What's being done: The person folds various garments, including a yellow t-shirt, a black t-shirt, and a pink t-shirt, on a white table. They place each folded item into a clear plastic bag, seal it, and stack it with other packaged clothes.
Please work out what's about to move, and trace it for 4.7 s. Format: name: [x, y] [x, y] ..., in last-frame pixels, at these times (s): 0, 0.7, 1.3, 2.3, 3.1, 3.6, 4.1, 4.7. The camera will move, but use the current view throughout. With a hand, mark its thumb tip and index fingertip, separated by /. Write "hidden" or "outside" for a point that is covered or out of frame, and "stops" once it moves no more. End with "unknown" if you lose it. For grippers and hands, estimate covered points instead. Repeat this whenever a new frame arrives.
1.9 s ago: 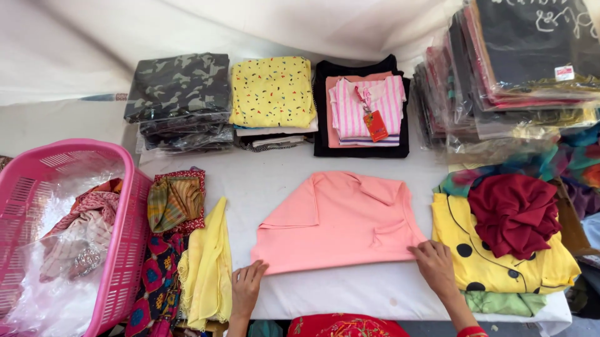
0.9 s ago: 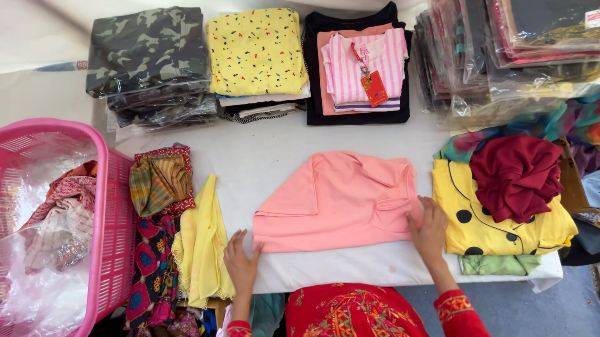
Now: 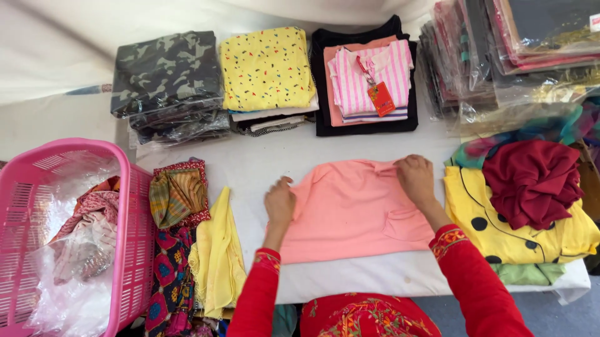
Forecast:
pink Gucci t-shirt: [354, 212] [349, 223] [348, 222] [348, 228] [358, 226] [377, 222] [387, 223] [394, 222]
left hand: [288, 193]/[289, 182] [269, 193]/[273, 187] [306, 207]/[293, 186] [269, 265]/[249, 263] [290, 263]/[282, 261] [369, 251]/[365, 246] [409, 255]/[414, 245] [426, 254]/[435, 244]
right hand: [398, 171]/[396, 164] [415, 190]/[407, 178] [385, 195]/[393, 174] [335, 200]/[331, 194] [290, 203]/[288, 200] [356, 181]/[353, 193] [393, 190]/[390, 177] [414, 182]/[425, 176]

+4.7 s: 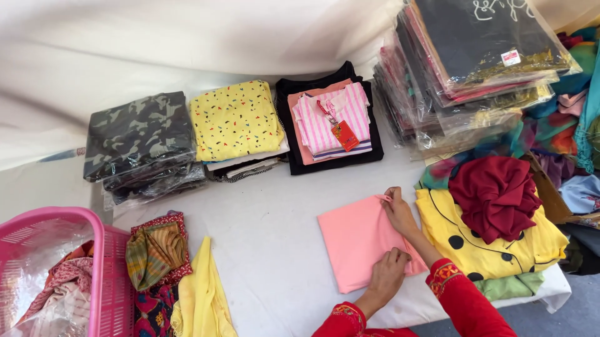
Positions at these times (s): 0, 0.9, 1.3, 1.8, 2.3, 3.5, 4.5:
pink Gucci t-shirt: [368, 242] [369, 241] [354, 251] [372, 243] [382, 214] [348, 235] [350, 238]
left hand: [402, 270]/[408, 259] [365, 280]/[344, 253] [320, 247]/[323, 236] [385, 209]/[384, 186] [364, 185]/[363, 171] [350, 250]/[336, 228] [310, 242]/[299, 232]
right hand: [381, 200]/[390, 193] [364, 229]/[374, 205] [386, 250]/[391, 238] [404, 263]/[432, 245] [420, 224]/[442, 203] [349, 247]/[355, 223] [386, 226]/[396, 216]

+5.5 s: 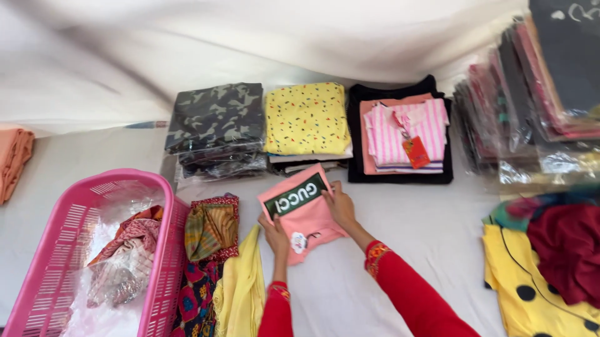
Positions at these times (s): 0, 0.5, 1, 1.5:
pink Gucci t-shirt: [303, 213] [293, 206] [297, 211] [291, 212]
left hand: [277, 214]/[265, 211] [263, 204]/[252, 204] [266, 236]/[249, 225] [366, 274]/[354, 252]
right hand: [325, 191]/[334, 185] [322, 213]/[337, 196] [325, 234]/[339, 220] [392, 256]/[405, 234]

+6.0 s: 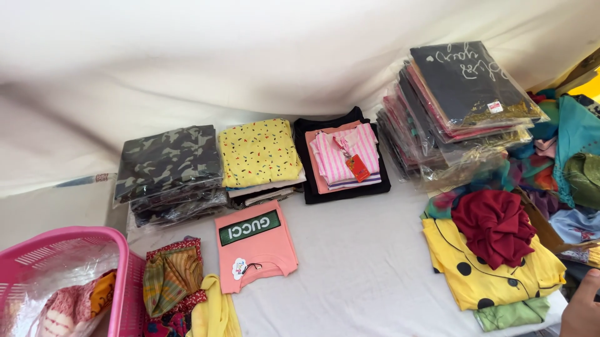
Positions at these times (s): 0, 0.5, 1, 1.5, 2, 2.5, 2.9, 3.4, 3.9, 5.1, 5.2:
clear plastic bag: hidden hidden hidden [300, 307] [311, 305] [318, 312] [315, 311] [316, 314] [347, 259] [338, 272] [338, 271]

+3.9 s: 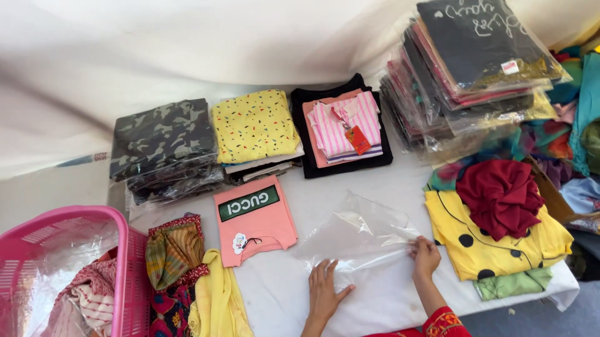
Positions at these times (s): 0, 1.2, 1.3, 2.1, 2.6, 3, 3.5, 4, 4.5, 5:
pink Gucci t-shirt: [255, 219] [255, 219] [255, 219] [242, 206] [253, 207] [259, 199] [264, 199] [345, 230] [357, 219] [378, 244]
clear plastic bag: [354, 239] [345, 253] [345, 252] [340, 260] [338, 254] [336, 257] [337, 258] [328, 256] [323, 262] [311, 254]
left hand: [350, 286]/[336, 267] [361, 263]/[343, 237] [362, 262]/[343, 236] [234, 243]/[221, 238] [245, 220]/[234, 218] [286, 214]/[271, 196] [262, 200]/[259, 193] [356, 249]/[347, 227] [339, 264]/[319, 243] [347, 258]/[332, 234]
right hand: [421, 235]/[418, 238] [344, 279]/[336, 260] [329, 274]/[323, 248] [341, 264]/[337, 233] [338, 263]/[336, 231] [337, 262]/[337, 230] [340, 243]/[340, 229] [352, 226]/[347, 229] [365, 219]/[364, 214] [384, 241]/[383, 237]

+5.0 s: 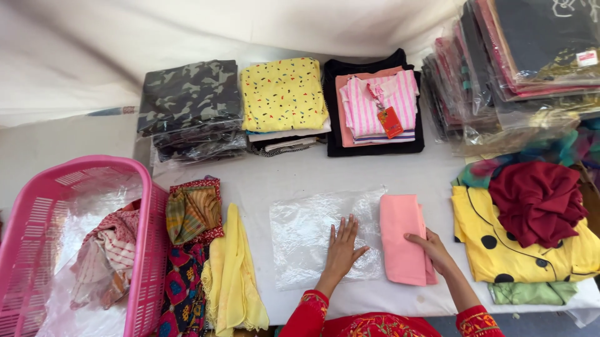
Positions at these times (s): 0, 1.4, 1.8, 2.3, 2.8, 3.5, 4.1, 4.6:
pink Gucci t-shirt: [405, 239] [401, 263] [403, 255] [388, 232] [383, 225] [338, 230] [322, 224] [312, 226]
left hand: [367, 245]/[354, 219] [357, 235]/[365, 221] [359, 237]/[367, 224] [357, 235]/[365, 220] [355, 232]/[361, 216] [362, 240]/[364, 219] [366, 247]/[362, 219] [356, 248]/[347, 222]
right hand: [408, 234]/[407, 229] [393, 257]/[384, 248] [394, 249]/[391, 241] [389, 234]/[372, 217] [384, 263]/[374, 243] [331, 245]/[325, 221] [327, 239]/[317, 216] [353, 228]/[350, 213]

